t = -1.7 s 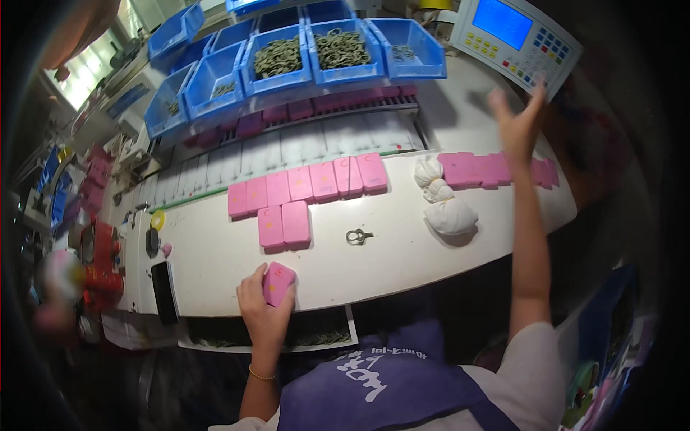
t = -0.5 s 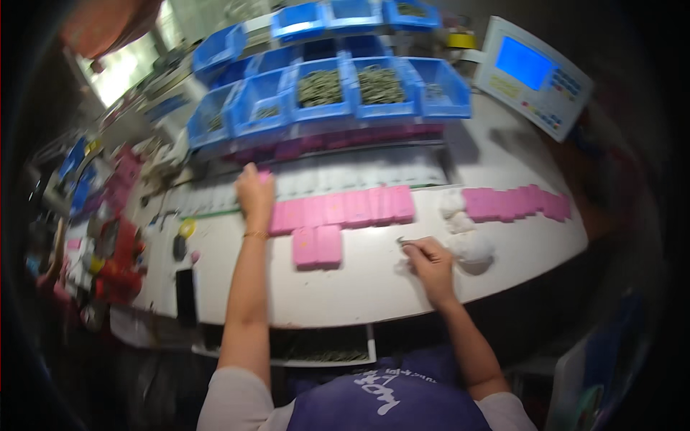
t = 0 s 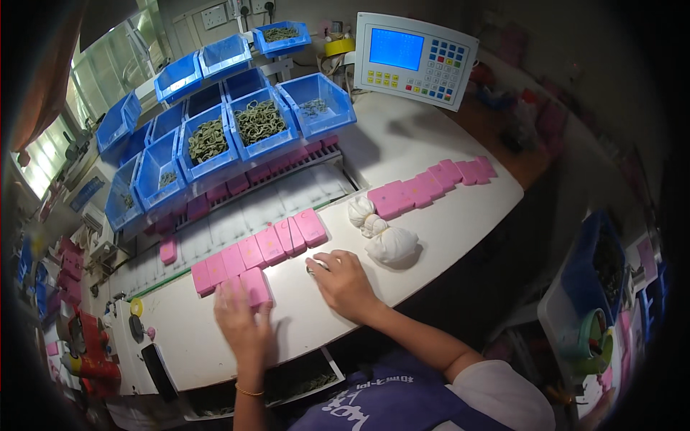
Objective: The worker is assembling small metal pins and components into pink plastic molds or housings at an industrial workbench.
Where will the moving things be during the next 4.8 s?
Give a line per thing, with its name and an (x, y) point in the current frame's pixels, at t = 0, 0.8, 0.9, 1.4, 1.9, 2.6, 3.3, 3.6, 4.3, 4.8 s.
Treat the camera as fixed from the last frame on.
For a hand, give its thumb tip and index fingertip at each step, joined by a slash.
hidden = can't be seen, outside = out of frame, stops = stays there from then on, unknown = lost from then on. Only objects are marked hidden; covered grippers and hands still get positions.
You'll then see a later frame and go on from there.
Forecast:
pink rubber mold: (256, 287) (279, 303) (302, 316) (306, 325) (302, 328) (307, 328) (304, 317) (300, 322) (305, 322) (317, 317)
olive green ring casting: hidden hidden hidden hidden hidden hidden hidden hidden (298, 325) (315, 317)
left hand: (259, 303)/(239, 282) (292, 312)/(269, 294) (309, 327)/(289, 308) (324, 334)/(302, 312) (305, 340)/(292, 311) (304, 329)/(302, 324) (250, 318)/(254, 308) (315, 330)/(296, 306) (311, 329)/(294, 308) (301, 319)/(296, 295)
right hand: (321, 282)/(313, 267) (303, 310)/(301, 285) (296, 332)/(294, 294) (310, 329)/(299, 307) (312, 337)/(304, 316) (316, 333)/(299, 319) (311, 330)/(305, 309) (300, 340)/(294, 302) (315, 324)/(301, 299) (339, 317)/(327, 307)

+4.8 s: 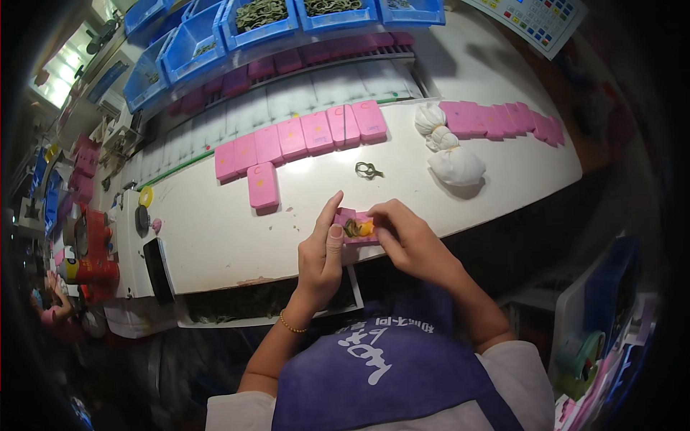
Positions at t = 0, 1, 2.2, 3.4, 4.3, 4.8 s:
pink rubber mold: (355, 227) (380, 216) (370, 220) (302, 236) (306, 239) (307, 248)
white knotted cloth pouch: (450, 153) (450, 153) (450, 153) (403, 136) (354, 291) (351, 283)
olive green ring casting: (351, 227) (369, 222) (380, 181) stops
left hand: (337, 226)/(336, 196) (348, 220)/(351, 199) (356, 229)/(340, 194) (270, 193)/(317, 193) (279, 211)/(318, 199) (284, 210)/(325, 201)
right hand: (379, 233)/(369, 218) (380, 228)/(383, 215) (385, 222)/(381, 191) (419, 177)/(406, 138) (366, 290)/(328, 260) (371, 295)/(330, 272)

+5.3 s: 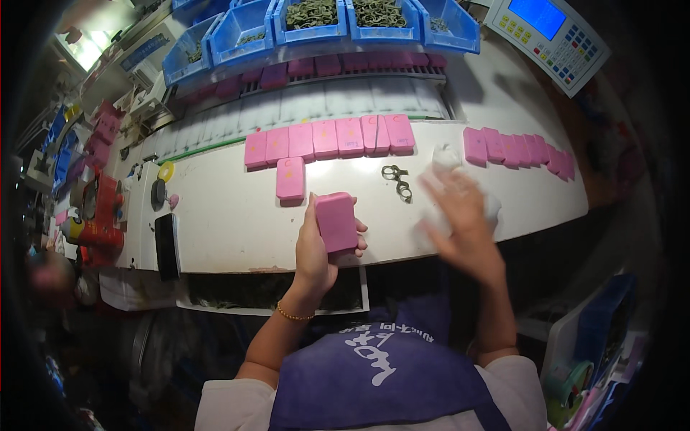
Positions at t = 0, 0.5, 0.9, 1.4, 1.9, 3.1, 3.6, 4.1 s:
pink rubber mold: (336, 222) (368, 232) (228, 216) (205, 125) (154, 139) (154, 139) (154, 139) hidden
pink rubber mold: (290, 179) (290, 179) (290, 179) (290, 179) (292, 173) (359, 227) (361, 230) (364, 235)
white knotted cloth pouch: (464, 189) (464, 189) (464, 189) (464, 189) (458, 158) (468, 189) stops
left hand: (306, 194)/(352, 201) (362, 244)/(359, 230) (256, 214)/(243, 214) (216, 128)/(205, 122) (297, 175)/(283, 157) (363, 245)/(355, 211) (363, 247)/(356, 211) (342, 227)/(340, 208)
right hand: (437, 222)/(429, 176) (364, 251)/(361, 229) (365, 234)/(358, 221) (367, 238)/(364, 232) (448, 151)/(462, 132) (349, 250)/(350, 206) (361, 247)/(354, 211) (374, 252)/(379, 228)

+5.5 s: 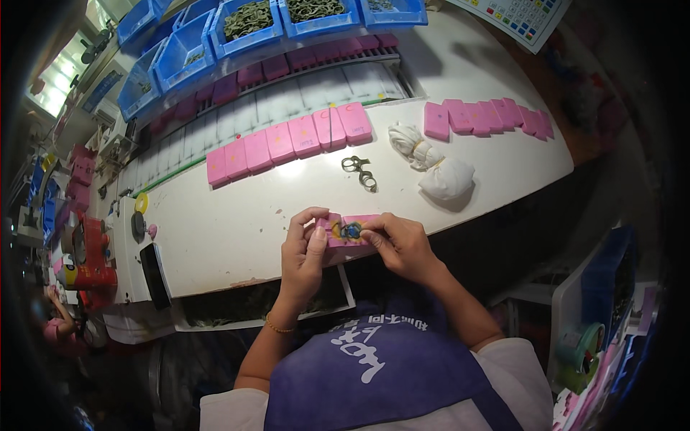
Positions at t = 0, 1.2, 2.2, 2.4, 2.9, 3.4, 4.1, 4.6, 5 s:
pink rubber mold: (348, 231) (306, 243) (279, 216) (281, 218) (291, 219) (295, 227) (302, 250) (294, 260) (217, 253)
white knotted cloth pouch: (437, 167) (437, 167) (313, 231) (319, 232) (330, 236) (343, 221) (450, 161) stops
olive green ring casting: (347, 230) (341, 198) stops
left hand: (322, 230)/(325, 212) (265, 228)/(319, 207) (269, 208)/(295, 197) (271, 207)/(300, 197) (282, 214)/(299, 195) (284, 211)/(332, 212) (293, 221)/(337, 230) (324, 256)/(321, 238) (266, 235)/(252, 223)
right hand: (365, 235)/(368, 227) (340, 261)/(338, 233) (344, 259)/(299, 243) (350, 258)/(308, 241) (356, 258)/(320, 247) (349, 247)/(324, 245) (335, 257)/(314, 212) (329, 251)/(331, 234) (322, 230)/(314, 205)

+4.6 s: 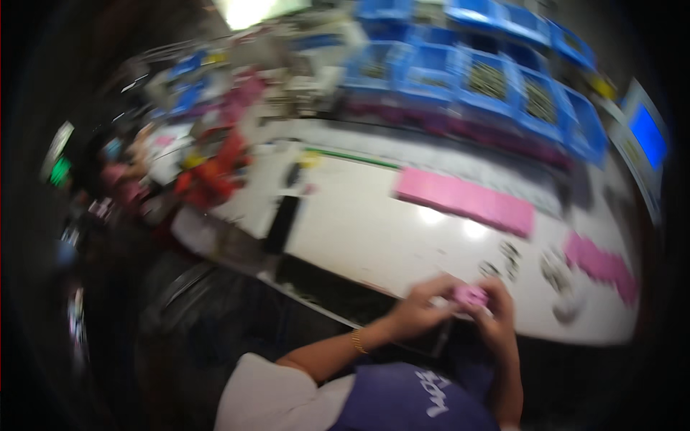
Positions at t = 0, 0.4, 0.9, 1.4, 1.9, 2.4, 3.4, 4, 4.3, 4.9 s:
pink rubber mold: (469, 297) (407, 254) (385, 211) (371, 135) (350, 129) (350, 129) (350, 129) hidden hidden hidden
pink rubber mold: (521, 219) (521, 219) (521, 219) (521, 219) (523, 219) (458, 298) (440, 281) (453, 289) (454, 287) (461, 294)
left hand: (460, 306)/(463, 292) (425, 262)/(423, 247) (388, 217)/(379, 192) (376, 143)/(362, 123) (421, 254)/(423, 242) (458, 297)/(473, 284) (438, 292)/(434, 264) (448, 280)/(456, 250) (458, 290)/(471, 269) (456, 290)/(469, 277)
right hand: (466, 305)/(472, 293) (462, 286)/(467, 263) (452, 305)/(455, 295) (451, 303)/(454, 293) (519, 236)/(530, 196) (456, 328)/(476, 266) (464, 282)/(453, 279) (454, 303)/(460, 282) (458, 301)/(465, 288) (460, 303)/(466, 293)

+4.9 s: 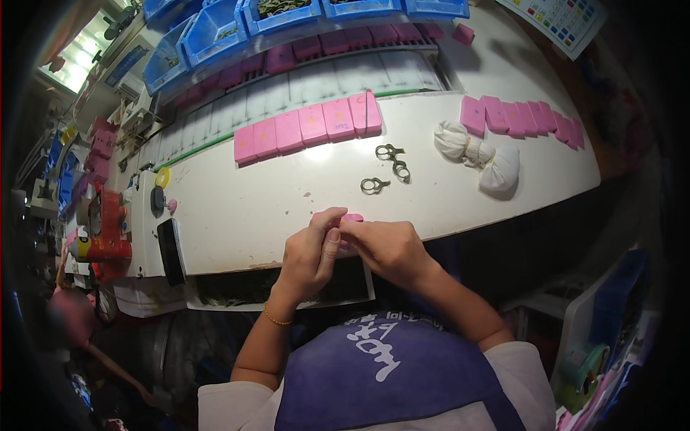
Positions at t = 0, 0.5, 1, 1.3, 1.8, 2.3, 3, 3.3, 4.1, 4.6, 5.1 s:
pink rubber mold: (345, 231) (344, 229) (340, 228) (340, 227) (326, 225) (300, 246) (295, 220) (306, 212) (296, 224) (315, 234) (332, 225)
white knotted cloth pouch: (482, 157) (482, 157) (482, 157) (482, 157) (482, 157) (482, 157) (464, 149) (337, 228) (331, 265) (319, 218) (458, 143)
olive green ring casting: hidden (340, 230) (338, 227) (337, 225) (335, 199) (335, 180) stops
left hand: (336, 229)/(342, 208) (329, 227)/(332, 207) (322, 226)/(325, 208) (321, 223)/(323, 206) (302, 221)/(298, 203) (275, 235)/(289, 197) (254, 200)/(317, 213) (273, 188)/(324, 204) (259, 192)/(302, 190) (275, 195)/(319, 194) (295, 198)/(334, 203)
right hand: (350, 239)/(347, 227) (351, 238)/(342, 223) (351, 238)/(346, 225) (349, 235)/(342, 221) (346, 217)/(346, 202) (336, 248)/(329, 233) (479, 165)/(464, 133) (376, 237)/(353, 220) (352, 276)/(313, 264) (350, 235)/(311, 223) (351, 264)/(345, 197)

